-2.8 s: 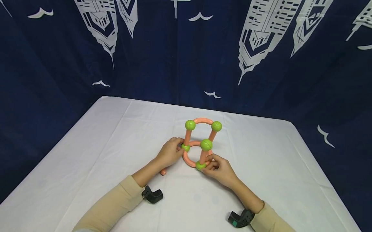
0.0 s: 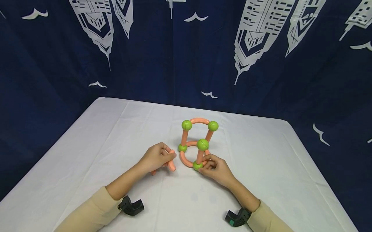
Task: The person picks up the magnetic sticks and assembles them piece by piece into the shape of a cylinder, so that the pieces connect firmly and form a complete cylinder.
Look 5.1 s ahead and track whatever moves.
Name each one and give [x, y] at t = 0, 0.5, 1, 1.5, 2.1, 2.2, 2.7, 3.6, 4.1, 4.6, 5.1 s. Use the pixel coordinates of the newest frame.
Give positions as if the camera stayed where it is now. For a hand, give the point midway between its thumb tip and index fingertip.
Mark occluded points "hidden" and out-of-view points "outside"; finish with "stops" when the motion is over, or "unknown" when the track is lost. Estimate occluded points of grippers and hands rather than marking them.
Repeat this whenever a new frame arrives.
curved pink magnetic stick: [170, 161] [177, 150] [184, 141] [186, 139] [188, 139] [188, 138] [188, 138] [186, 135] [184, 125] [188, 118] [192, 119]
left hand: [177, 154] [184, 142] [189, 135] [190, 132] [187, 133] [185, 136] [198, 162] [200, 164] [192, 159] [187, 149] [184, 144]
right hand: [204, 166] [204, 167] [204, 167] [204, 166] [204, 166] [206, 166] [213, 149] [209, 145] [210, 147] [211, 153] [205, 161]

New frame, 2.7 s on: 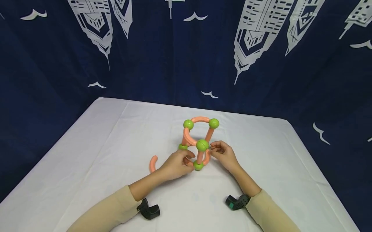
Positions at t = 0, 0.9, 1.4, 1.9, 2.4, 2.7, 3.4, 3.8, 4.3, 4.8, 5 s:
curved pink magnetic stick: [188, 138] [186, 135] [184, 125] [188, 118] [191, 119] [193, 121] [195, 121] stops
left hand: [198, 162] [200, 164] [192, 159] [187, 149] [184, 144] [184, 143] [186, 143] [185, 143] [184, 143] [171, 145] [164, 149]
right hand: [214, 149] [209, 145] [210, 147] [211, 153] [206, 161] [202, 164] [199, 164] [202, 164] [208, 155] stops

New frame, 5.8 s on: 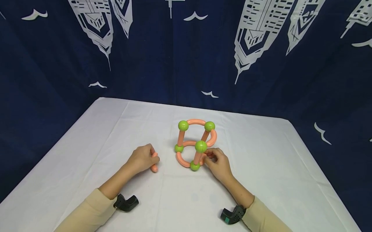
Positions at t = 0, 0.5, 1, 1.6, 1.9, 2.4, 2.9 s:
curved pink magnetic stick: [154, 163] [164, 160] [167, 157] [178, 143] [181, 141] [183, 138] hidden
left hand: [159, 157] [170, 152] [176, 150] [183, 135] [185, 133] [186, 132] unknown

